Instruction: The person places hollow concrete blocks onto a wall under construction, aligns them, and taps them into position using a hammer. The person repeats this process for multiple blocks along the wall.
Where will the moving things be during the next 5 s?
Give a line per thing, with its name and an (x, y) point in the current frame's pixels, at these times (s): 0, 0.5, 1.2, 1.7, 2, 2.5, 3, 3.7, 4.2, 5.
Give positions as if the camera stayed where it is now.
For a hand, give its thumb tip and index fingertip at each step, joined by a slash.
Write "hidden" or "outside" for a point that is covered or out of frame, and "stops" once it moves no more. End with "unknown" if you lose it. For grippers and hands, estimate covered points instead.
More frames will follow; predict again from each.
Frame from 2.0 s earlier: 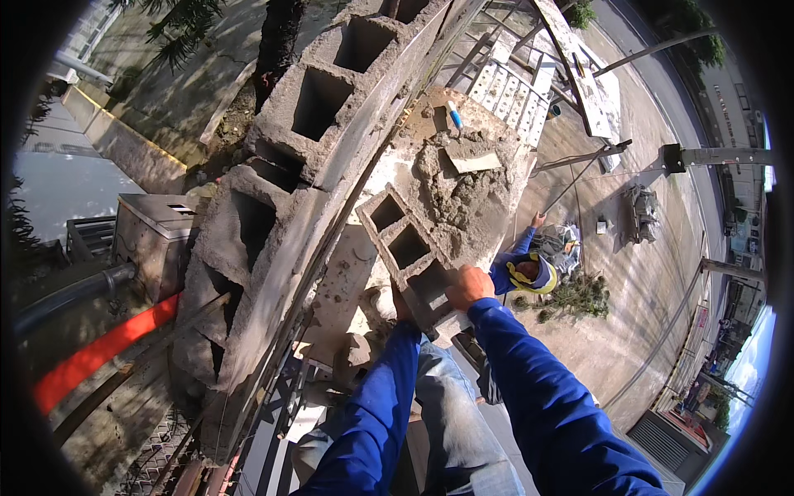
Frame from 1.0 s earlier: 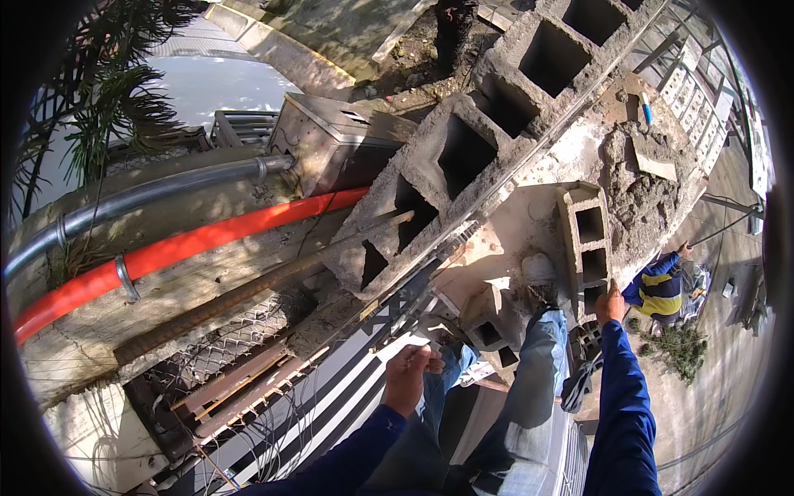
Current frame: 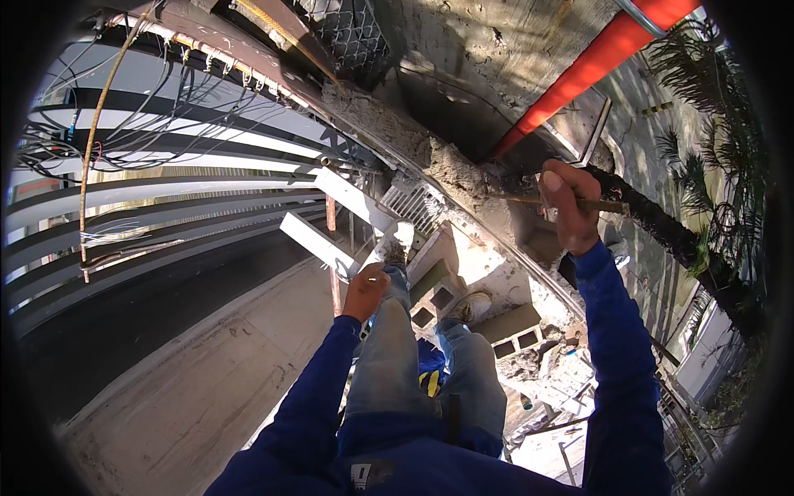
rusty steel rebar rod: (558, 202) (553, 194) (558, 203) (541, 184) (537, 184) (526, 184) (519, 181) (519, 169) (530, 183) (528, 184)
left hand: (388, 280)/(384, 268) (406, 325)/(387, 323) (413, 289)/(406, 283) (355, 330)/(359, 331) (376, 274)/(377, 259) (557, 191)/(537, 186) (546, 178)/(530, 174) (540, 171)/(528, 173) (554, 190)/(538, 188) (545, 191)/(535, 189)
right hand: (548, 172)/(553, 196) (549, 159)/(558, 192) (552, 162)/(557, 198) (541, 184)/(544, 171) (562, 318)/(556, 320) (496, 444)/(490, 441) (501, 431)/(494, 429) (498, 434)/(490, 438) (540, 436)/(534, 434) (417, 432)/(413, 432)

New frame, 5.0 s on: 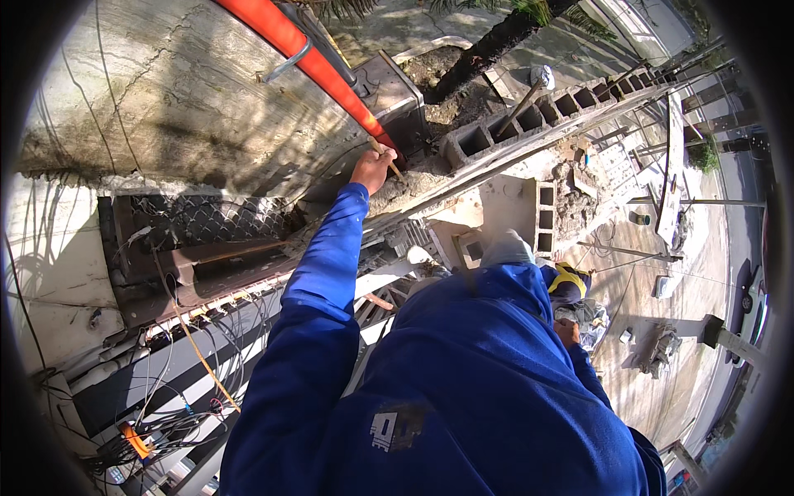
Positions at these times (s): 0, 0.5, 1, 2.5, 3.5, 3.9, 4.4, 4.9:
rusty steel rebar rod: (387, 160) (378, 158) (379, 160) (310, 220) (322, 212) (325, 201) (327, 216) (340, 204)
left hand: (391, 153)/(392, 157) (384, 157)/(380, 162) (409, 140)/(400, 140) (322, 230)/(324, 226) (306, 223)/(313, 220) (298, 221)/(306, 218) (251, 235)/(264, 231) (259, 210)/(272, 219)
right hand: (553, 320)/(552, 323) (513, 174)/(509, 164) (360, 154)/(381, 151) (285, 249)/(290, 247) (281, 247)/(284, 247) (298, 212)/(301, 208) (395, 199)/(391, 199) (390, 197)/(386, 199)

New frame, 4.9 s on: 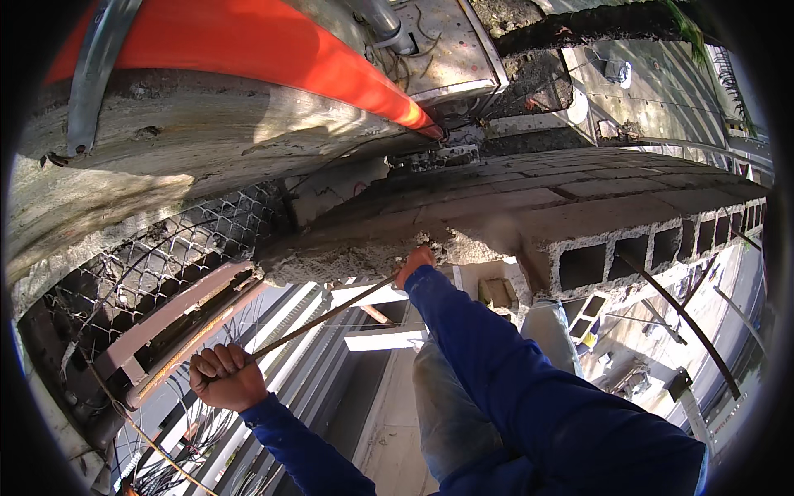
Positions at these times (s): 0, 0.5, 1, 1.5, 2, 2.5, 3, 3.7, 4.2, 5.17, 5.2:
rusty steel rebar rod: (323, 317) (340, 345) (316, 346) (382, 354) (424, 348) (383, 427) (383, 427) (381, 422) (380, 419) hidden hidden
left hand: (189, 363)/(211, 378) (217, 431)/(241, 438) (153, 370)/(184, 389) (239, 483)/outside outside (246, 427)/(309, 413) outside/(355, 443) (284, 465)/(377, 441) outside/(400, 484) outside/(417, 479) outside/(408, 483)
right hand: (410, 244)/(404, 245) (407, 257)/(410, 262) (417, 249)/(417, 256) (414, 252)/(421, 262) (405, 255)/(410, 262) (483, 236)/(481, 245) (495, 342)/(489, 335) (541, 346)/(542, 340) (526, 356)/(525, 358) (527, 353)/(528, 349) (532, 350)/(534, 345)

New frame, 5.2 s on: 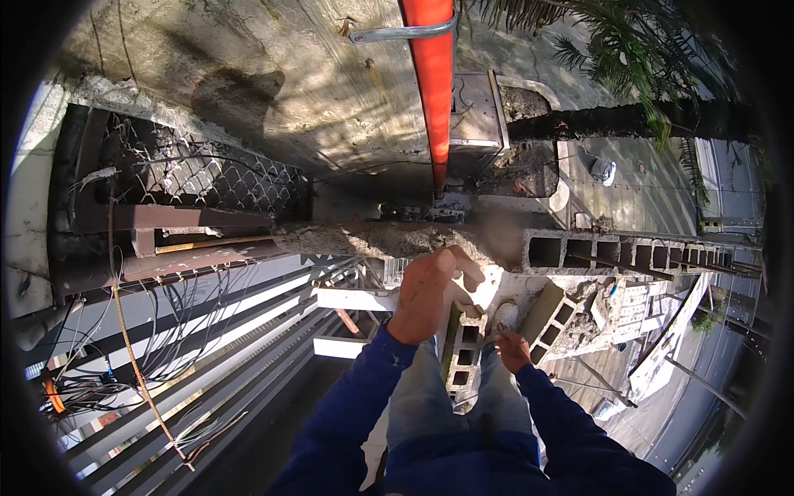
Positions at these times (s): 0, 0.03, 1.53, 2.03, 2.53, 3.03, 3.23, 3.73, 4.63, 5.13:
rusty steel rebar rod: hidden hidden (641, 268) (641, 268) (463, 288) (446, 264) (446, 264) (435, 272) (449, 260) (449, 260)
left hand: (440, 260)/(469, 281) (432, 251)/(469, 271) (404, 212)/(411, 240) (466, 218)/(470, 255) (361, 243)/(415, 221) (463, 167)/(487, 188) (449, 181)/(482, 204) (454, 237)/(427, 271) (512, 322)/(504, 316) (550, 281)/(548, 288)
right hand: (497, 337)/(497, 337) (501, 336)/(501, 335) (542, 354)/(537, 355) (526, 367)/(522, 369) (548, 342)/(543, 342) (581, 390)/(577, 386) (567, 418)/(563, 415) (579, 404)/(576, 400) (500, 370)/(494, 371) (512, 358)/(510, 361)

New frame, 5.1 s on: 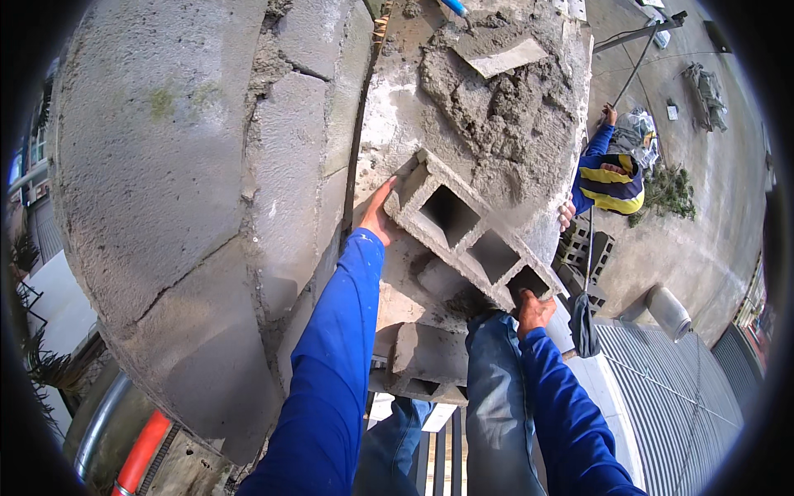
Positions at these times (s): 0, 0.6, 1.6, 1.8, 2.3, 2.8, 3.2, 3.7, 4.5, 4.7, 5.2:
gray three-cell hollow concrete block: (474, 238) (482, 247) hidden hidden hidden hidden outside outside (254, 477) (254, 474) (270, 448)
left hand: (391, 182)/(408, 184) (385, 221)/(405, 216) outside outside outside outside outside (280, 495)/(274, 488) (286, 461)/(281, 455) (285, 461)/(279, 456) (316, 439)/(309, 427)
right hand: (522, 288)/(531, 284) (552, 286)/(563, 284) unknown

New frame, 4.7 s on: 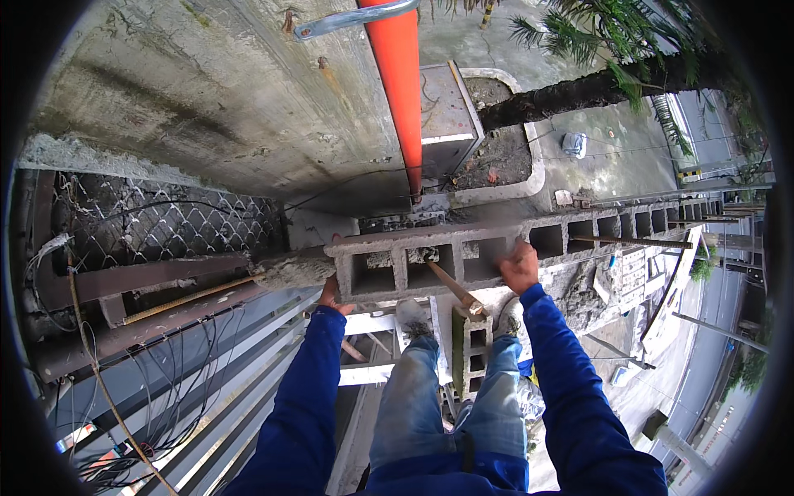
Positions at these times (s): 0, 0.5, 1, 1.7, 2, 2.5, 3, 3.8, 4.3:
gray three-cell hollow concrete block: (426, 262) (409, 260) (422, 266) (430, 272) (439, 269) (431, 255) (425, 256) (423, 246) (425, 250)
left hand: (338, 272)/(344, 263) (332, 286)/(326, 272) (347, 280)/(355, 275) (349, 285)/(357, 279) (358, 281)/(366, 275) (351, 267)/(350, 273) (361, 270)/(346, 264) stops
right hand: (499, 258)/(508, 252) (480, 253)/(488, 244) (489, 262)/(496, 255) (498, 265)/(506, 258) (504, 263)/(511, 257) (496, 249)/(507, 247) (497, 234)/(511, 222) (484, 219)/(466, 203) (487, 223)/(465, 208)

